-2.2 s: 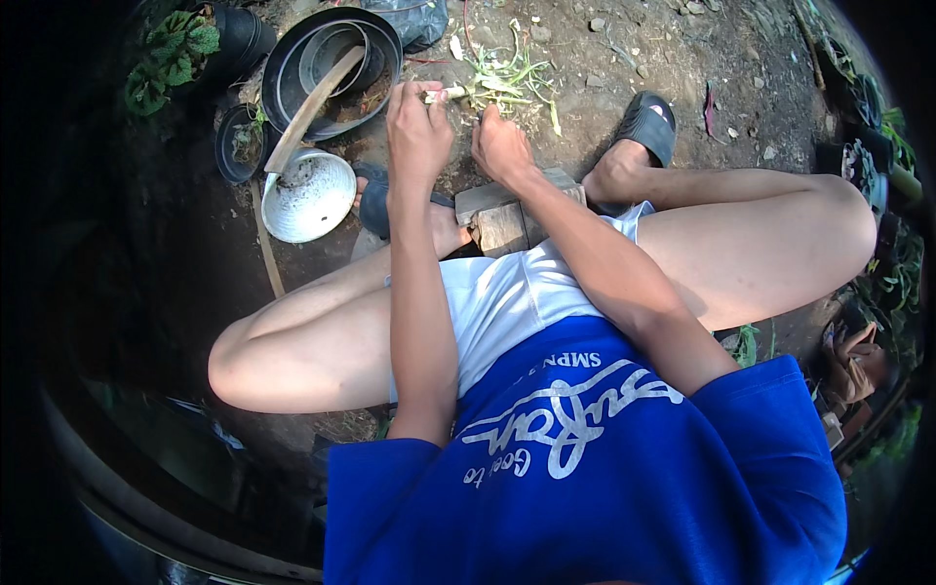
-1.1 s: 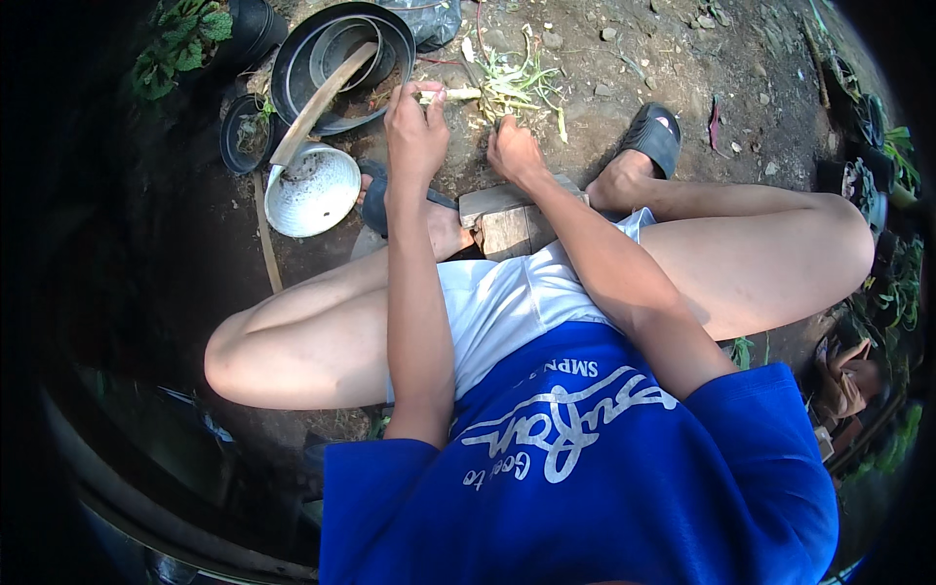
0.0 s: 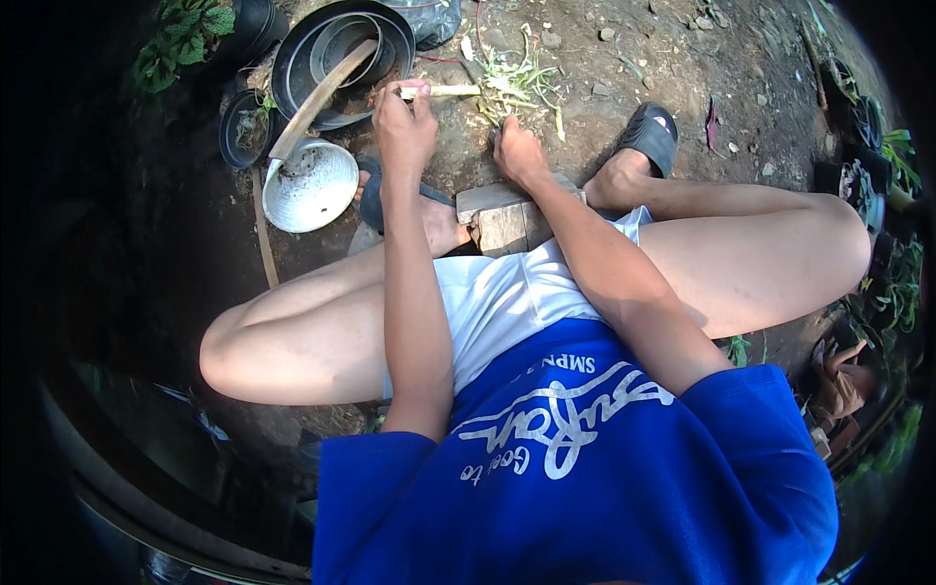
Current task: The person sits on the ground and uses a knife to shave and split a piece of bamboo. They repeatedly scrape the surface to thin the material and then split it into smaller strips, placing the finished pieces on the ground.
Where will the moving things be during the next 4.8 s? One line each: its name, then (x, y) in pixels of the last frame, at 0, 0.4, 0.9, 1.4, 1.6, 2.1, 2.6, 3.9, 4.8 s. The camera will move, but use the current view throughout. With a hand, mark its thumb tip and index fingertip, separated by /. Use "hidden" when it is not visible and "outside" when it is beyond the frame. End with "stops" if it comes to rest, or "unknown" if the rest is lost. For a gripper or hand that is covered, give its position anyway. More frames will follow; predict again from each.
black-handled knife: (494, 121) (473, 107) (474, 98) (494, 117) (477, 108) (475, 103) (468, 101) stops
left hand: (423, 86)/(415, 84) (434, 92)/(430, 85) (446, 93)/(444, 86) (438, 87)/(434, 84) (440, 83)/(433, 81) (441, 87)/(430, 87) (437, 89)/(427, 89) (436, 90)/(429, 91) (443, 99)/(442, 95)
right hand: (501, 136)/(510, 132) (475, 122)/(488, 118) (479, 125)/(491, 119) (496, 130)/(503, 126) (474, 123)/(485, 115) (475, 124)/(488, 119) (465, 119)/(479, 114) (472, 121)/(476, 117) (473, 125)/(484, 117)

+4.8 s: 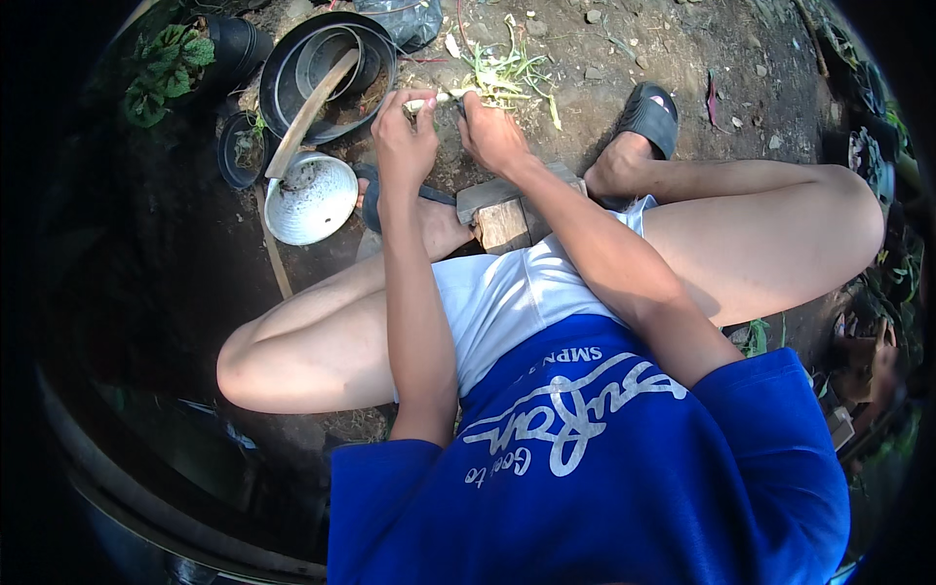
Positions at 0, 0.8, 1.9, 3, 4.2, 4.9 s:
black-handled knife: (458, 102) (476, 111) (466, 106) (474, 112) (468, 104) (457, 106)

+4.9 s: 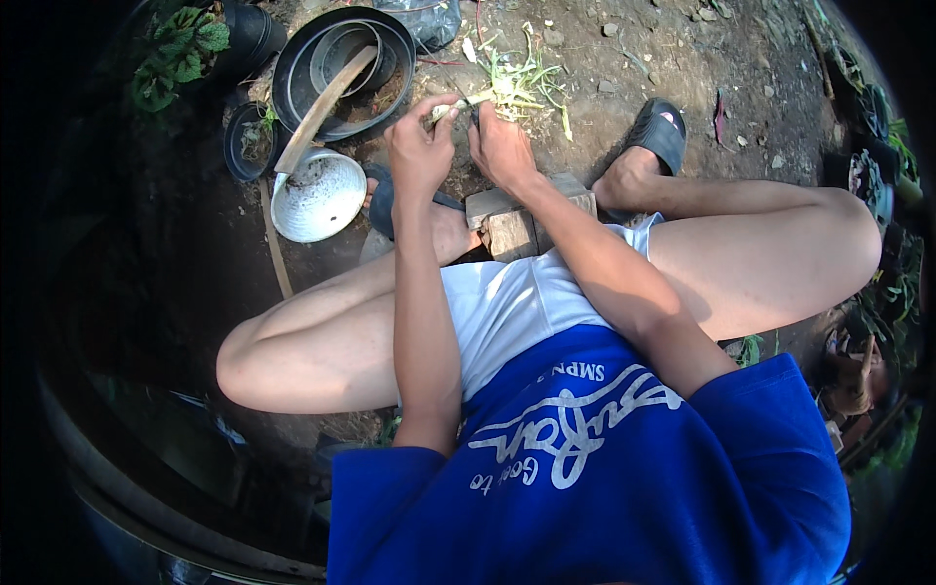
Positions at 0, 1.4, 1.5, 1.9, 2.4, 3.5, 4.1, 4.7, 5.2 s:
black-handled knife: (471, 111) (477, 110) (497, 123) (496, 117) (501, 122) (494, 118) (495, 118) (506, 124) (496, 121)
left hand: (448, 116)/(449, 103) (448, 107)/(443, 99) (449, 105)/(444, 97) (450, 106)/(444, 98) (445, 105)/(439, 98) (456, 111)/(459, 96) (458, 114)/(463, 98) (468, 108)/(472, 91) (456, 109)/(460, 96)
right hand: (476, 131)/(487, 122) (488, 135)/(489, 124) (496, 138)/(502, 129) (500, 137)/(502, 130) (507, 136)/(510, 132) (487, 125)/(497, 118) (492, 133)/(502, 126) stops

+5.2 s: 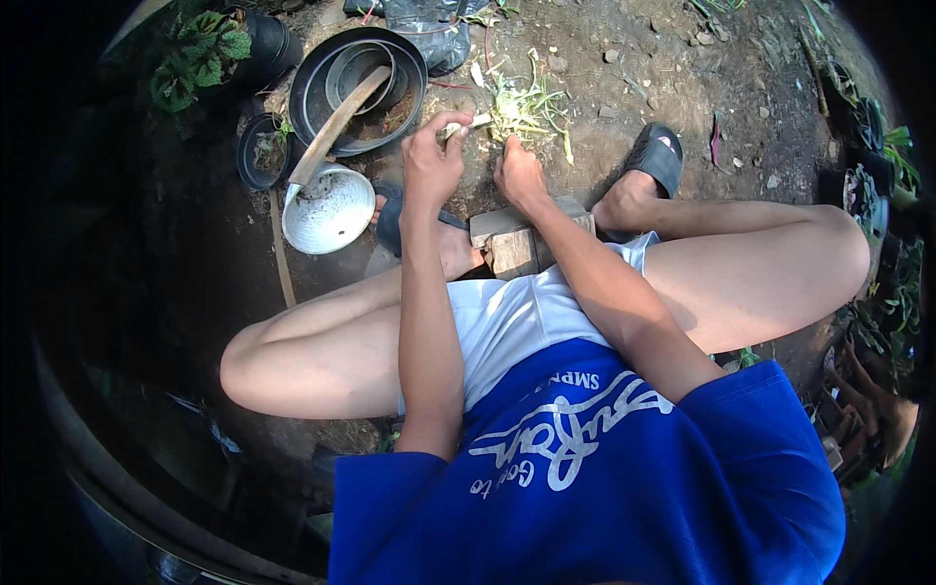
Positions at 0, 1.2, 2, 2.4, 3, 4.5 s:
black-handled knife: (500, 145) (501, 143) (522, 83) (565, 64) (596, 71) (497, 26)
thin pale bamboo strip: (468, 124) (466, 122) (456, 103) (496, 83) (603, 93) (600, 96)
long brown bamboo slat: (335, 123) (335, 123) (335, 123) (335, 123) (335, 123) (457, 88)
left hand: (463, 131)/(468, 119) (459, 127)/(466, 118) (436, 109)/(432, 100) (459, 95)/(462, 89) (328, 127)/(281, 143) (458, 86)/(448, 71)
right hand: (502, 159)/(511, 149) (506, 156)/(512, 147) (501, 120)/(497, 133) (536, 68)/(533, 80) (567, 79)/(564, 83) (475, 83)/(477, 80)

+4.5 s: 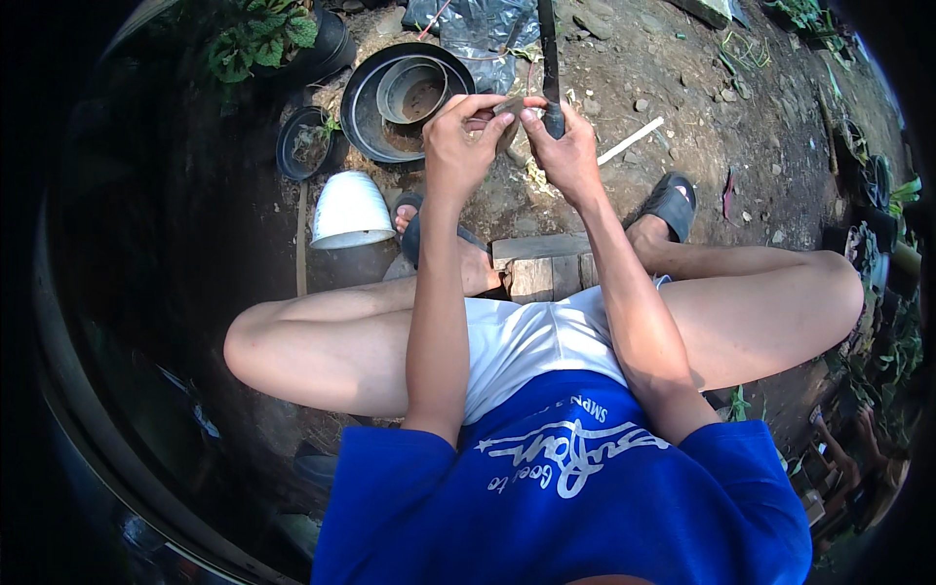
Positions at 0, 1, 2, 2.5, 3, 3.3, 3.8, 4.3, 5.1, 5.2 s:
black-handled knife: (550, 66) (513, 88) (535, 62) (537, 62) (531, 69) (523, 73) (513, 76) (523, 79) (525, 88) (523, 87)
left hand: (510, 116)/(502, 100) (510, 116)/(506, 100) (533, 106)/(524, 92) (533, 104)/(522, 90) (522, 114)/(514, 101) (516, 114)/(509, 102) stops
right hand: (523, 115)/(524, 112) (515, 135)/(533, 140) (527, 117)/(547, 115) (529, 115)/(551, 108) (525, 124)/(538, 125) (518, 126)/(535, 128) (518, 127)/(537, 136) (523, 130)/(541, 136) stops

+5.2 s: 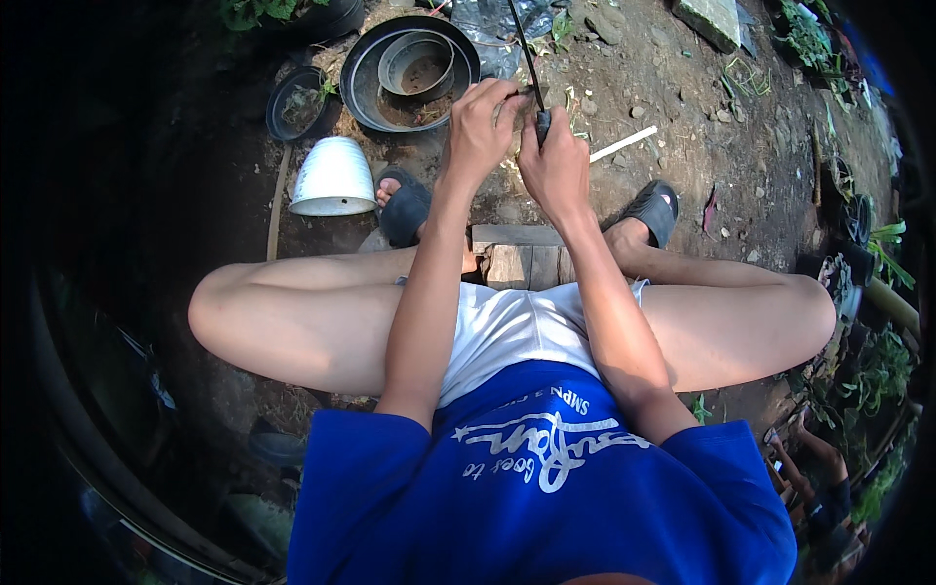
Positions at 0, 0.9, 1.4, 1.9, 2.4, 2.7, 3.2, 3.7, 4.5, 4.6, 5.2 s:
black-handled knife: (532, 73) (556, 76) (552, 78) (555, 83) (555, 85) (545, 84) (545, 81) (554, 84) (555, 80) (541, 88) (528, 84)
long brown bamboo slat: (521, 97) (535, 88) (529, 88) (541, 84) (543, 91) (538, 96) (536, 102) (540, 97) (539, 88) (528, 106) (523, 101)
left hand: (517, 99)/(518, 88) (526, 109)/(518, 89) (514, 104)/(511, 89) (537, 104)/(534, 91) (539, 109)/(535, 94) (534, 108)/(529, 96) (524, 123)/(518, 95) (528, 115)/(520, 99) (526, 121)/(519, 100) (523, 122)/(514, 95) (516, 126)/(497, 76)

